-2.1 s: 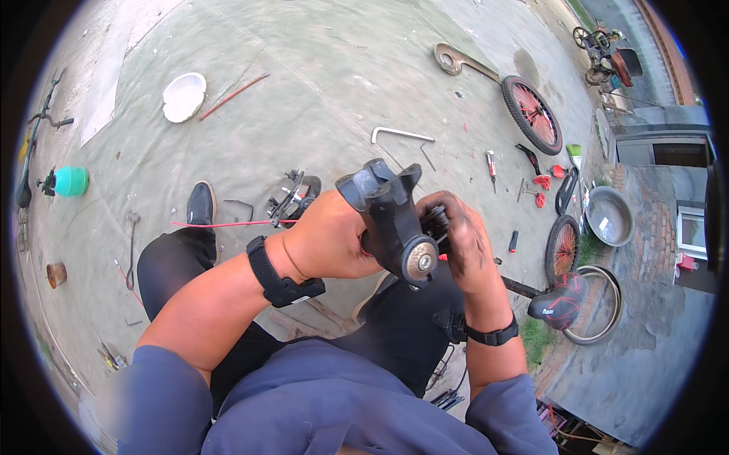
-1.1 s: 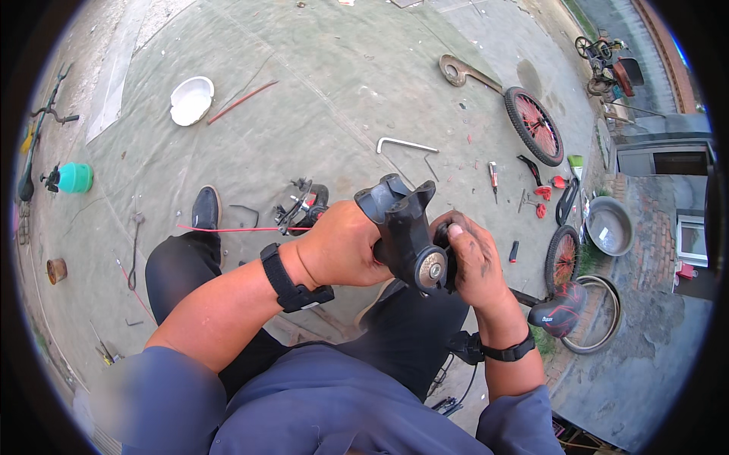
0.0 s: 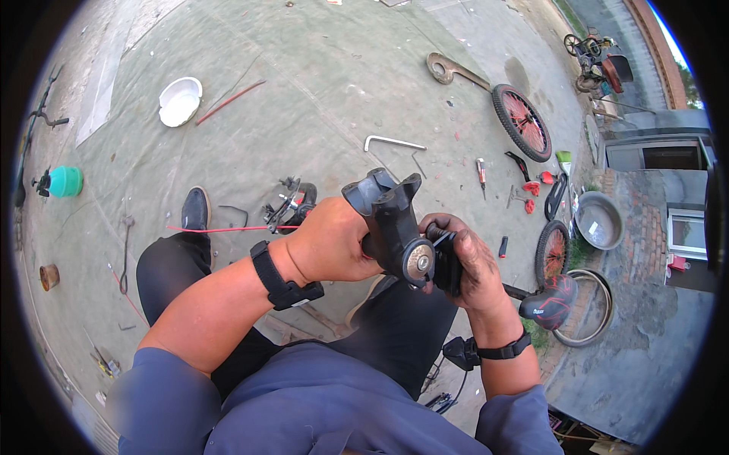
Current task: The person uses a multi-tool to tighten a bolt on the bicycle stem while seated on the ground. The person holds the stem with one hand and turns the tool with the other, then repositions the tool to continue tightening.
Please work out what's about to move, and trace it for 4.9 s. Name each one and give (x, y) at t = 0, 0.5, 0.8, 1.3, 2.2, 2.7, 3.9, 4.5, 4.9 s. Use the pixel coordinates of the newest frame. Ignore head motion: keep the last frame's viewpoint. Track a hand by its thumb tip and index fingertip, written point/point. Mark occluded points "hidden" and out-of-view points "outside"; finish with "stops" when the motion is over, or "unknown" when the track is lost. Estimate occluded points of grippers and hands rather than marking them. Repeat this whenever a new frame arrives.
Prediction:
black and red bicycle frame with stem and saddle: (407, 250) (411, 242) (428, 263) (423, 264) (413, 256) (410, 251) stops
black folding hex key multi-tool: (445, 259) (453, 254) (501, 233) (558, 277) (559, 253) stops
left hand: (387, 261)/(393, 235) (386, 251)/(386, 230) (391, 241)/(393, 217) (380, 226)/(381, 202) (370, 215)/(373, 178) (381, 213)/(382, 165) (357, 207)/(356, 170) (376, 206)/(378, 168) (377, 206)/(376, 168)
right hand: (465, 226)/(419, 229) (467, 215)/(425, 221) (518, 210)/(500, 200) (580, 263)/(572, 249) (579, 239)/(571, 232) stops

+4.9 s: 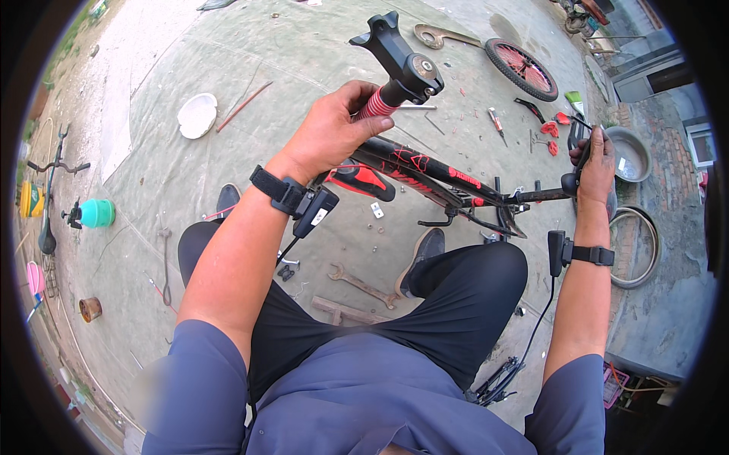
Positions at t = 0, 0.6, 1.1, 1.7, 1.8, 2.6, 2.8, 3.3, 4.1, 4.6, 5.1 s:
left hand: (389, 124)/(380, 96) (372, 137)/(369, 105) (367, 138)/(362, 111) (370, 137)/(363, 110) (369, 137)/(363, 111) (365, 141)/(361, 113) (359, 142)/(359, 111) (365, 136)/(360, 107) stops

